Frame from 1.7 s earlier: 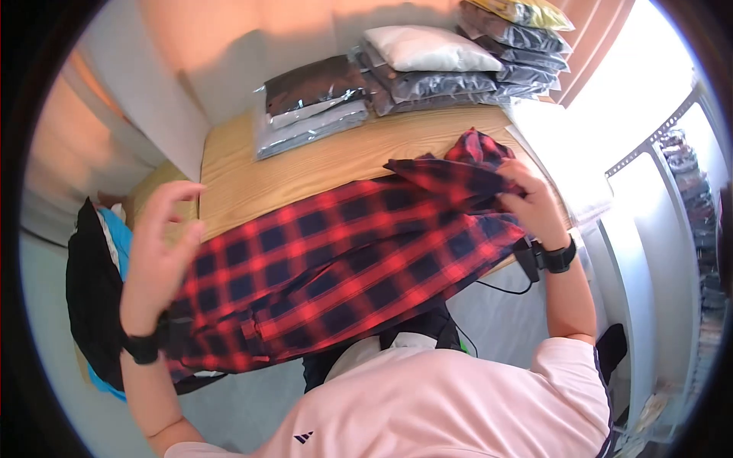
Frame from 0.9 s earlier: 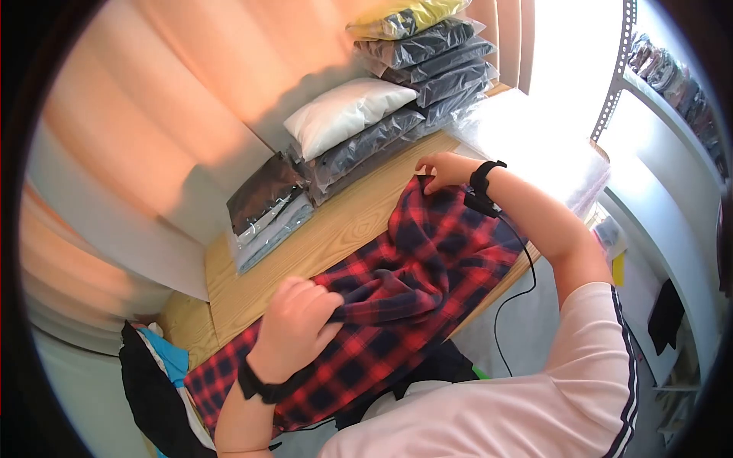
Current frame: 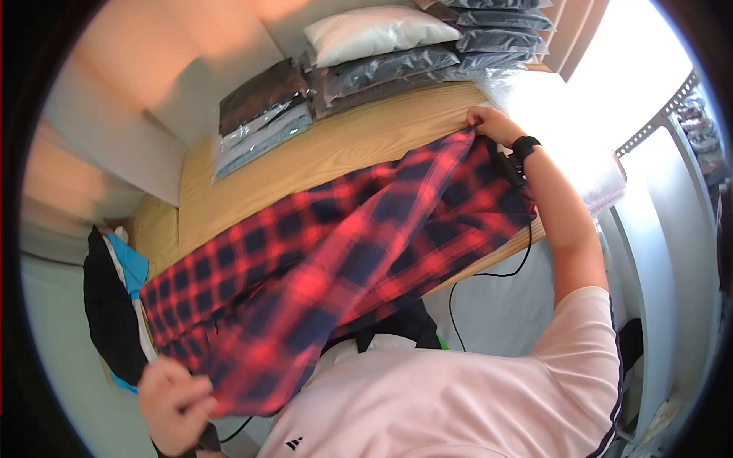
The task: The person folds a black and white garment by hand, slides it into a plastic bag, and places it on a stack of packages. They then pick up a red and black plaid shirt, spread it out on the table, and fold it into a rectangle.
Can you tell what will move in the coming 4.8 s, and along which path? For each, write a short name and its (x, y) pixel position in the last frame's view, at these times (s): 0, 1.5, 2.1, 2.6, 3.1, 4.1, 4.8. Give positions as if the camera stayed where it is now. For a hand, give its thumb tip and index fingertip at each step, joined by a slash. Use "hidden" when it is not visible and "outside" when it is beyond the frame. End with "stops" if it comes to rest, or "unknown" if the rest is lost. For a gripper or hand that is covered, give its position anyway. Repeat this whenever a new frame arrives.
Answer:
red and black plaid shirt: (344, 254) (304, 264) (331, 255) (306, 266) (290, 273) (264, 281) (221, 294)
left hand: (213, 400)/(200, 382) (221, 444)/(214, 443) (195, 291)/(188, 277) (191, 276)/(180, 256) (202, 283)/(199, 259) (237, 347)/(220, 306) (163, 327)/(155, 323)
right hand: (477, 132)/(476, 127) (484, 133)/(477, 128) (484, 131)/(476, 128) (484, 131)/(475, 125) (449, 156)/(433, 137) (328, 294)/(316, 259) (274, 312)/(251, 285)

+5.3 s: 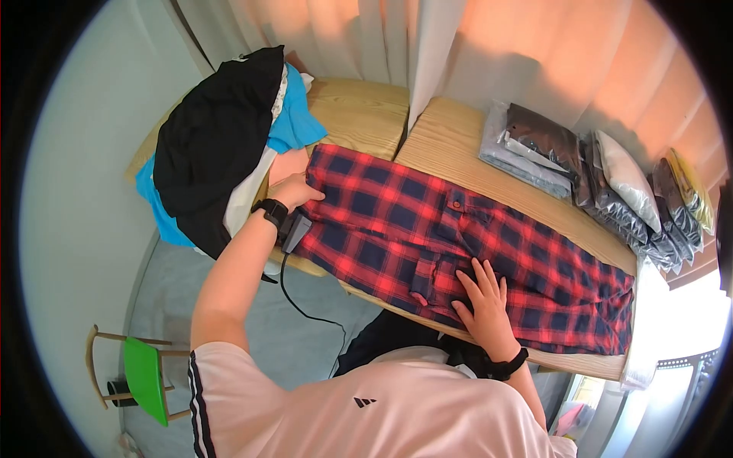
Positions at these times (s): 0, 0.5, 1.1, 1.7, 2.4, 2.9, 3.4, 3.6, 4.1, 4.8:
red and black plaid shirt: (458, 250) (459, 247) (472, 250) (539, 276) (516, 279) (520, 276) (517, 275) (519, 273) (527, 277) (530, 282)
left hand: (323, 195)/(320, 184) (315, 194)/(307, 185) (329, 158)/(341, 152) (496, 265)/(506, 242) (446, 313)/(455, 302) (447, 314)/(457, 303) (447, 312)/(455, 301) (444, 313)/(454, 304) (416, 304)/(427, 299) (430, 296)/(437, 287)
right hand: (457, 305)/(462, 274) (457, 305)/(462, 274) (458, 305)/(464, 275) (541, 269)/(520, 265) (520, 243)/(516, 230) (527, 278)/(531, 272) (505, 283)/(515, 270) (527, 253)/(536, 246) (534, 283)/(541, 287) (534, 276)/(540, 279)

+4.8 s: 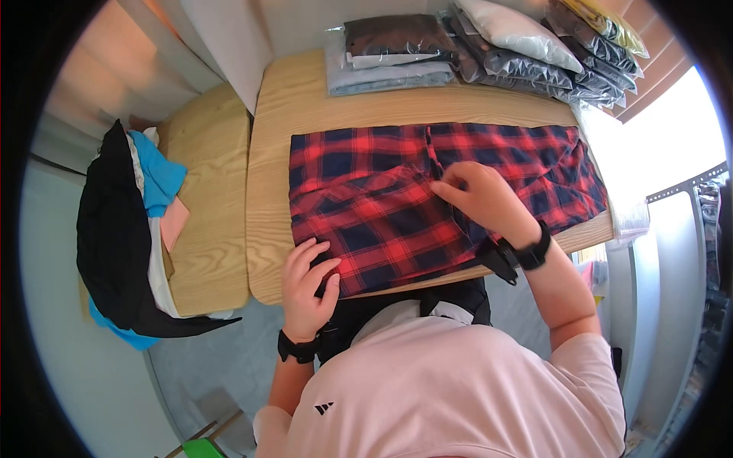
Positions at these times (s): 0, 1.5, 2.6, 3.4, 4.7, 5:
red and black plaid shirt: (438, 200) (470, 191) (547, 192) (513, 184) (440, 203) (441, 198)
left hand: (335, 275)/(336, 263) (330, 196)/(338, 178) (510, 198)/(509, 180) (440, 199)/(426, 178) (283, 285)/(255, 250) (280, 286)/(255, 248)
right hand: (440, 192)/(451, 189) (422, 243)/(421, 202) (529, 268)/(510, 266) (536, 188)/(521, 177) (534, 117)/(531, 115) (549, 110)/(548, 119)

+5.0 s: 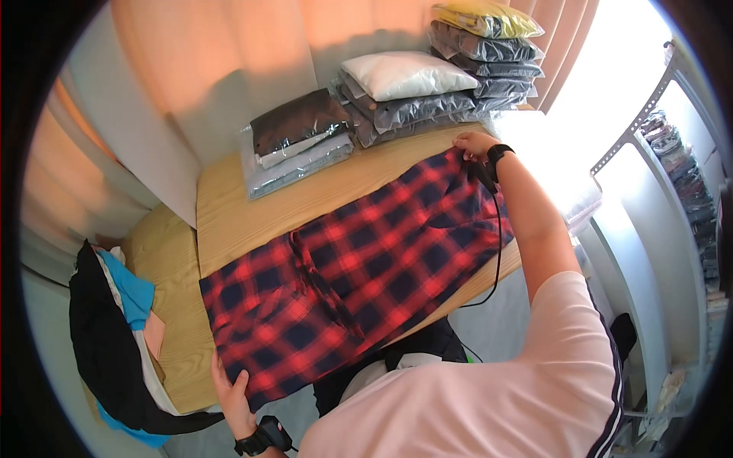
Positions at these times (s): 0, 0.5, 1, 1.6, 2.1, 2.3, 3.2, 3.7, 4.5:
red and black plaid shirt: (355, 273) (373, 266) (352, 286) (337, 277) (315, 326) (322, 353) (360, 285) (364, 283) (290, 326)
left hand: (245, 376)/(218, 349) (242, 373)/(213, 344) (240, 370)/(215, 345) (239, 372)/(216, 347) (235, 406)/(211, 396) (313, 398)/(311, 383) (306, 350)/(285, 332) (306, 347)/(283, 328) (266, 359)/(240, 334)
right hand: (451, 140)/(455, 148) (466, 167)/(469, 161) (449, 198)/(440, 175) (288, 308)/(295, 298) (225, 302)/(227, 304) (174, 303)/(184, 302) (347, 287)/(350, 281) (335, 285)/(335, 284) (195, 332)/(186, 313)

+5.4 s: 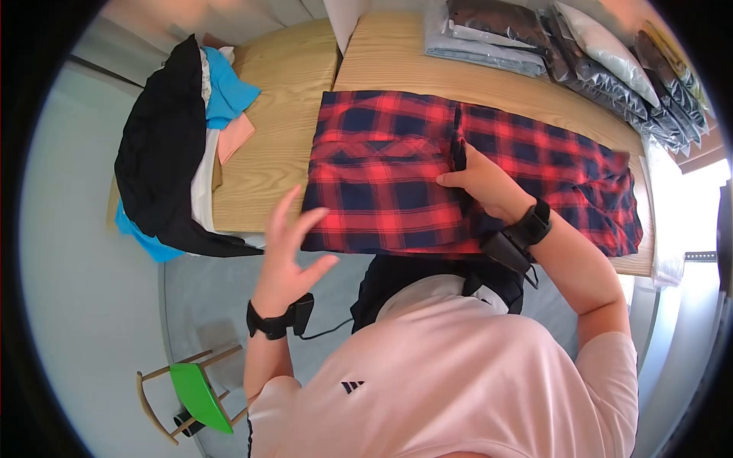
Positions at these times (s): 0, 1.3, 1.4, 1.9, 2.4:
red and black plaid shirt: (458, 177) (586, 206) (582, 201) (579, 207) (570, 199)
left hand: (324, 250)/(317, 238) (566, 175)/(564, 144) (544, 214)/(552, 170) (533, 218)/(546, 179) (496, 293)/(511, 239)
right hand: (441, 180)/(440, 148) (521, 225)/(513, 193) (524, 227)/(518, 194) (600, 206)/(577, 197) (596, 187)/(588, 174)

